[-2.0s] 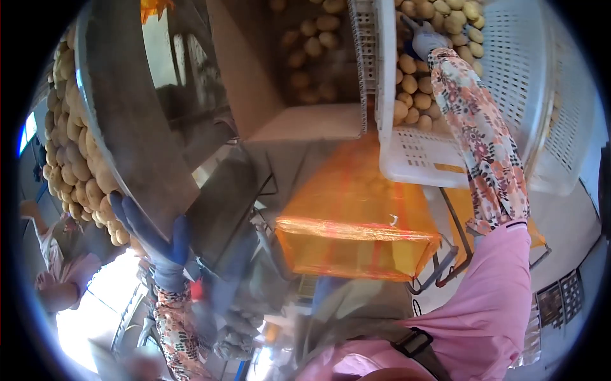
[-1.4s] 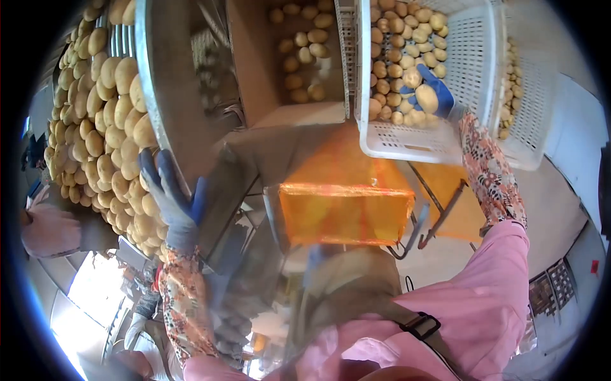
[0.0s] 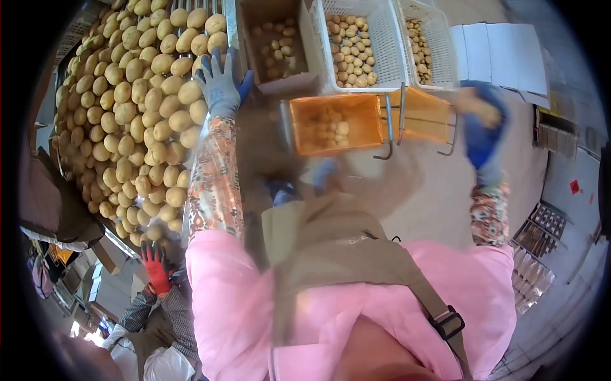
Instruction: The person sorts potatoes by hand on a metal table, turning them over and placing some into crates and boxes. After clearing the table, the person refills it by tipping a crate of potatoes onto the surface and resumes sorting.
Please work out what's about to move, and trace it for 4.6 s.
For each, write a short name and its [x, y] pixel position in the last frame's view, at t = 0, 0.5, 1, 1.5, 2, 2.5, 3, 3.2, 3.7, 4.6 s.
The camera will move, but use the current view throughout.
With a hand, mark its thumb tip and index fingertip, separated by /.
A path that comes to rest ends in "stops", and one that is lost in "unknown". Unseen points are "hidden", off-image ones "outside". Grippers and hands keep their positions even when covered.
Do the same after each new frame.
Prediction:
round yellow potato: hidden hidden hidden [169, 111] [169, 111] [151, 141] [136, 132] [175, 111] [126, 165] hidden
blemished brownish potato: hidden hidden hidden hidden hidden hidden [155, 234] [155, 233] [158, 237] [164, 226]
left hand: [249, 74]/[233, 50] [270, 172]/[263, 151] [290, 265]/[284, 266] [226, 270]/[228, 268] [180, 192]/[162, 183] [177, 220]/[159, 224] [161, 229]/[146, 236] [168, 227]/[152, 233] [160, 237]/[162, 243] [177, 221]/[171, 241]
right hand: [460, 114]/[478, 86] [456, 99]/[453, 106] [276, 196]/[262, 190] [217, 217]/[206, 206] [165, 171]/[163, 170] [122, 169]/[114, 151] [108, 176]/[100, 160] [147, 150]/[138, 128] [141, 192]/[132, 185] [169, 201]/[157, 201]

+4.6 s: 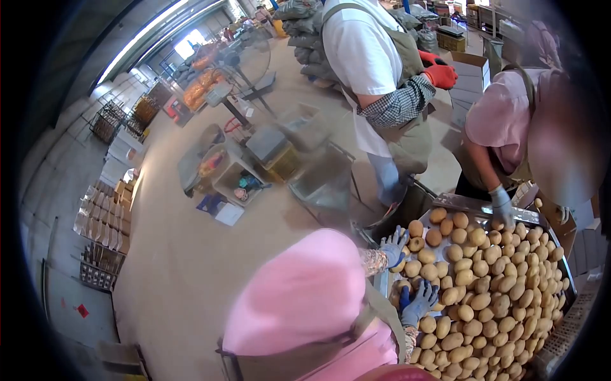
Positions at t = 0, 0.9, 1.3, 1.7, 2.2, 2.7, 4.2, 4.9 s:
left hand: [403, 256]/[406, 231] [405, 255]/[409, 237] [401, 252]/[405, 235] [402, 253]/[406, 235] [409, 258]/[413, 238] [407, 255]/[411, 236] [398, 259]/[414, 239] [408, 257]/[425, 246]
right hand: [405, 288]/[420, 280] [407, 287]/[423, 281] [410, 288]/[424, 281] [412, 291]/[425, 284] [409, 292]/[423, 284] [407, 289]/[422, 285] [411, 275]/[417, 274] [413, 277]/[416, 273]

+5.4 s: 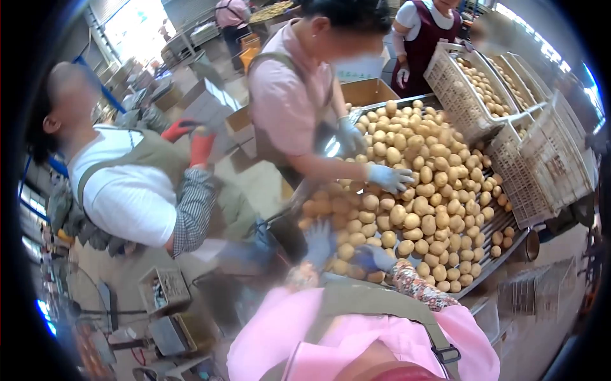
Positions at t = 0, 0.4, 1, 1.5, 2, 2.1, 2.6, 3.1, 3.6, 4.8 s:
left hand: [331, 238]/[325, 222] [324, 257]/[313, 240] [324, 255]/[321, 239] [329, 248]/[324, 230] [339, 235]/[333, 219] [340, 240]/[334, 223] [331, 243]/[324, 224] [321, 245]/[312, 228] [323, 246]/[315, 231] [292, 284]/[286, 284]
right hand: [358, 259]/[355, 250] [366, 274]/[360, 266] [373, 264]/[365, 258] [370, 247]/[365, 240] [355, 259]/[353, 253] [360, 253]/[355, 250] [338, 268]/[334, 260] [359, 267]/[354, 260] [429, 142]/[418, 126] [333, 260]/[328, 254]

